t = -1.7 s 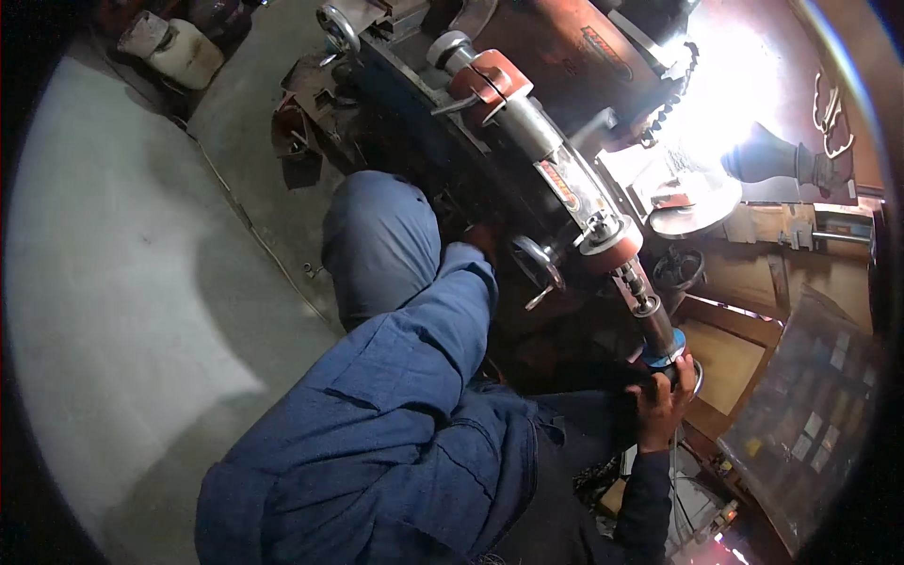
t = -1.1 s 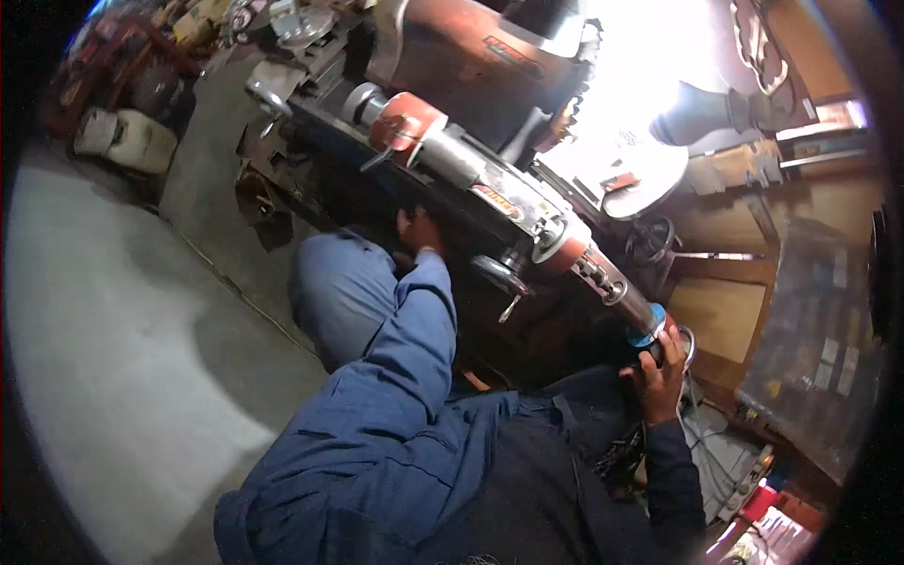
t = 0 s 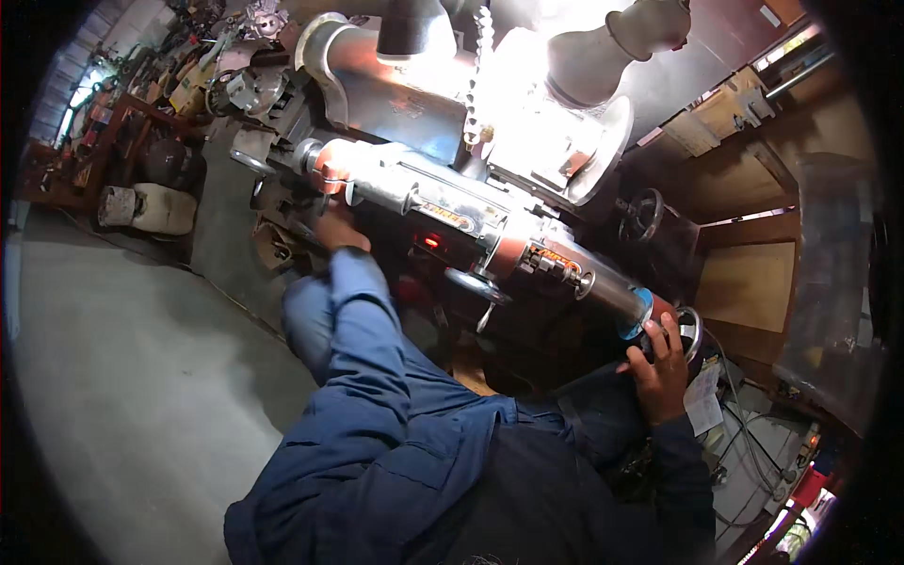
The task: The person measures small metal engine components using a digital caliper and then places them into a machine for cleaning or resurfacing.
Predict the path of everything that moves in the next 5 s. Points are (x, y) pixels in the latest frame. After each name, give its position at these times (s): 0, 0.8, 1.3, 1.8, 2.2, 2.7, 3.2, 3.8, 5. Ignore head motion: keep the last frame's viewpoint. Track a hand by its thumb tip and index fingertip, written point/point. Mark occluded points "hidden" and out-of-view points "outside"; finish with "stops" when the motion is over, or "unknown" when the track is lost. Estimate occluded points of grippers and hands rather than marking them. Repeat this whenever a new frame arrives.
left hand: (316, 198)/(330, 187) (285, 143)/(280, 136) (309, 163)/(291, 138) (280, 188)/(268, 179) (305, 227)/(294, 219) (293, 256)/(291, 243) (323, 275)/(320, 269) (325, 261)/(316, 248) (312, 259)/(303, 233)
right hand: (626, 357)/(635, 352) (616, 363)/(618, 348) (645, 426)/(645, 426) (642, 499)/(631, 513) (630, 478)/(628, 475) (662, 428)/(660, 429) (703, 422)/(696, 417) (649, 475)/(642, 476) (641, 458)/(644, 465)

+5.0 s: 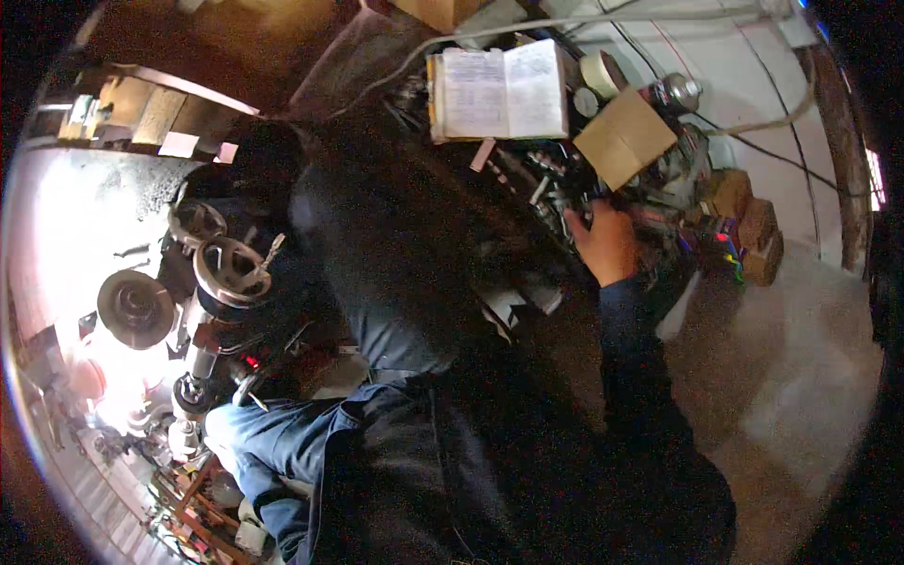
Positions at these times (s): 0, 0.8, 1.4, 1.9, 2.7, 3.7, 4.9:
notebook with yellow patterned cover: (500, 93) (462, 99) (538, 77) (533, 71) stops
brown cardboard box with flap: (624, 138) (624, 138) (624, 138) (624, 138) (624, 138) (624, 60) (613, 95)
small metal camshaft: hidden hidden hidden hidden (335, 334) (329, 344) (374, 350)
crumpled whitish rag: hidden hidden hidden hidden hidden (629, 174) (665, 218)
left hand: (255, 454)/(239, 452) (236, 422)/(217, 423) (232, 421)/(217, 423) (234, 419)/(212, 423) (311, 325)/(335, 317) (343, 342)/(331, 327) (366, 354)/(379, 331)
right hand: (569, 215)/(591, 210) (472, 137)/(472, 102) (548, 125)/(544, 93) (427, 99)/(418, 76) (355, 336)/(356, 315) (642, 74)/(666, 52) (683, 198)/(692, 197)

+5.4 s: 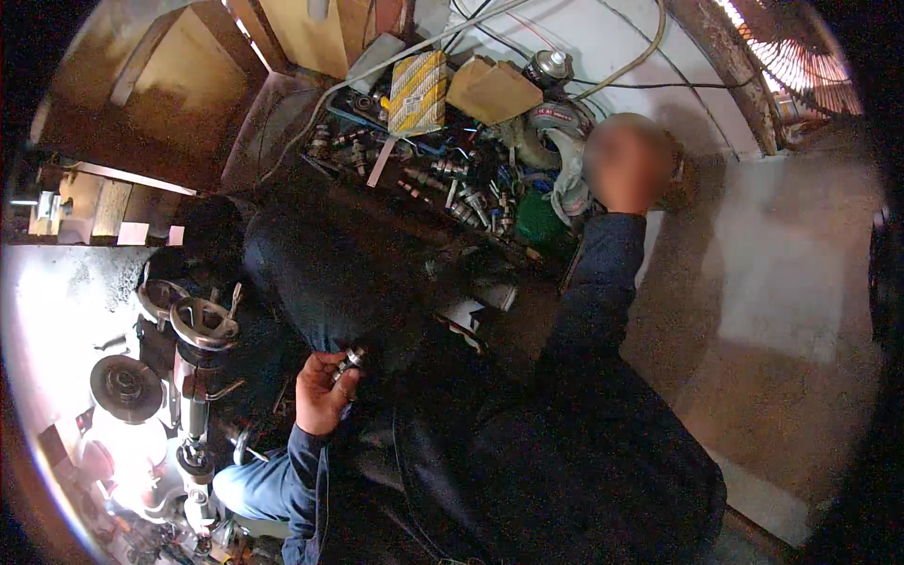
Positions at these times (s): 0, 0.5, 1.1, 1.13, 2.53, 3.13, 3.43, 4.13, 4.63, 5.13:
small metal camshaft: (347, 363) (328, 389) (338, 390) (338, 392) (353, 380) (346, 383) (346, 381) (346, 380) (341, 378) (346, 372)
blue and black screwdriver handle: hidden hidden hidden hidden hidden (545, 175) (545, 175) (545, 175) (545, 175) (551, 213)
crumpled whitish rag: (568, 181) (520, 201) hidden hidden (537, 213) (536, 204) (533, 205) (554, 213) hidden hidden
left hand: (353, 370)/(346, 357) (312, 365)/(333, 377) (327, 367)/(342, 373) (328, 369)/(344, 375) (345, 350)/(347, 352) (331, 344)/(342, 352) (332, 344)/(343, 352) (330, 339)/(340, 352) (320, 338)/(338, 355) (324, 339)/(345, 351)
right hand: (595, 144)/(597, 134) (531, 180)/(528, 168) (504, 176)/(508, 151) (504, 173)/(508, 149) (526, 154)/(527, 113) (549, 196)/(549, 193) (548, 204)/(540, 198) (546, 238)/(551, 223) (535, 212)/(541, 204) (552, 178)/(536, 181)

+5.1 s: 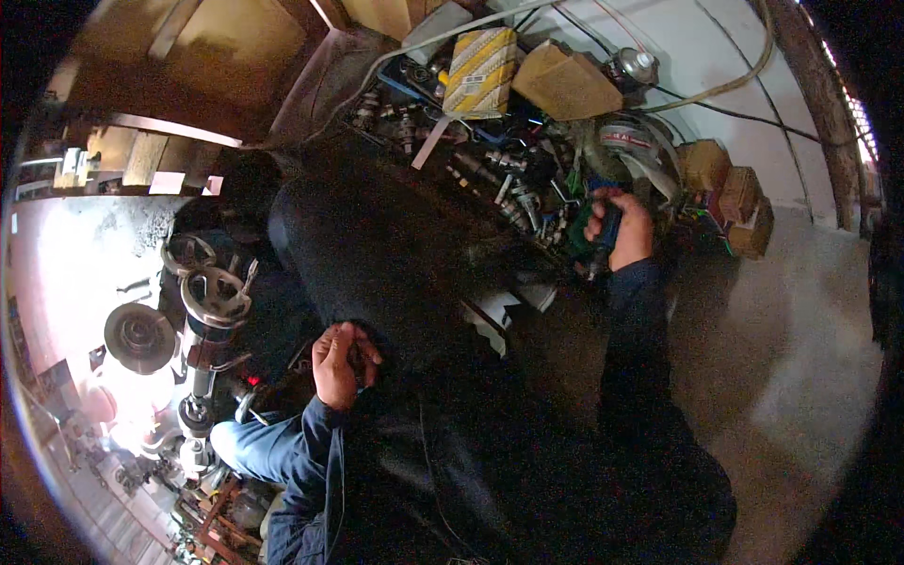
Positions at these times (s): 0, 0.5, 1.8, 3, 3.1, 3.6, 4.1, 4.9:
blue and black screwdriver handle: (607, 230) (617, 209) hidden hidden hidden hidden (304, 306) (243, 359)
long metal screwdriver bit: hidden hidden hidden hidden hidden hidden (283, 336) (227, 421)
left hand: (340, 325)/(360, 339) (339, 324)/(360, 340) (338, 320)/(359, 345) (351, 345)/(368, 337) (354, 348)/(369, 341) (325, 354)/(335, 348) (291, 376)/(317, 365) (226, 406)/(237, 402)
right hand: (616, 193)/(598, 192) (625, 174)/(601, 180) (540, 151)/(550, 127) (552, 158)/(563, 153) (551, 154)/(560, 146) (563, 165)/(572, 149) (276, 338)/(277, 322) (228, 343)/(223, 345)

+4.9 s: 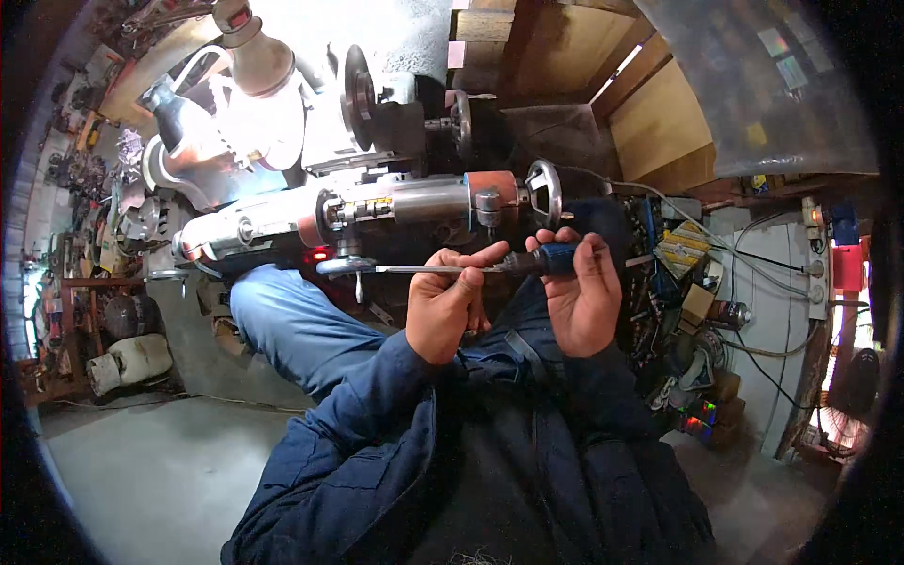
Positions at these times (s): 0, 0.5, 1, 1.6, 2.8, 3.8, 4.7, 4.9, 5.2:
blue and black screwdriver handle: (557, 258) (534, 264) (523, 261) (472, 273) (309, 180) (302, 162) (333, 291) stops
long metal screwdriver bit: (431, 268) (434, 268) (413, 271) (419, 275) hidden hidden (333, 359) (321, 360) (318, 361)
left hand: (470, 262)/(474, 269) (476, 264)/(478, 264) (457, 266)/(460, 264) (404, 280)/(441, 273) (293, 221)/(286, 213) (300, 217)/(286, 209) (284, 221)/(284, 212) stops
right hand: (595, 248)/(581, 241) (583, 253)/(552, 240) (575, 245)/(547, 235) (522, 244)/(501, 242) (302, 208)/(306, 165) (295, 185)/(302, 161) (322, 239)/(314, 243) stops

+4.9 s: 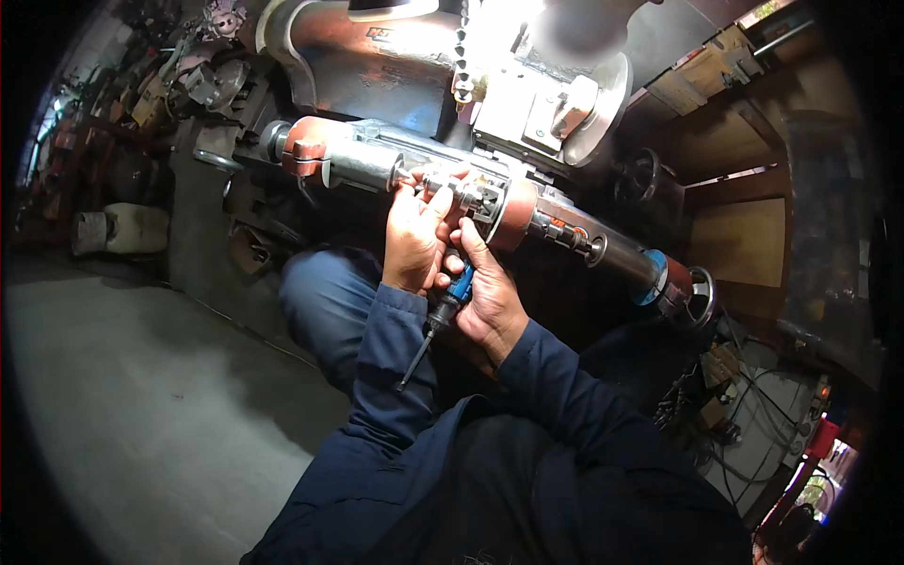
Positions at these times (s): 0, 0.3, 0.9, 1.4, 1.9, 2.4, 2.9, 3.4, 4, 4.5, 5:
left hand: (444, 183)/(440, 169) (441, 187)/(434, 169) (444, 190)/(437, 169) (438, 190)/(435, 172) (439, 193)/(437, 171) (447, 198)/(434, 181) (449, 191)/(440, 173) (456, 192)/(438, 176) (450, 188)/(438, 176) (433, 184)/(445, 176) (349, 179)/(417, 132)
right hand: (473, 229)/(455, 225) (474, 230)/(457, 225) (481, 231)/(462, 229) (469, 234)/(455, 232) (472, 233)/(458, 234) (449, 285)/(446, 288) (489, 176)/(508, 166) (490, 174)/(498, 163) (499, 173)/(513, 175) (469, 210)/(476, 173) (468, 207)/(473, 182)

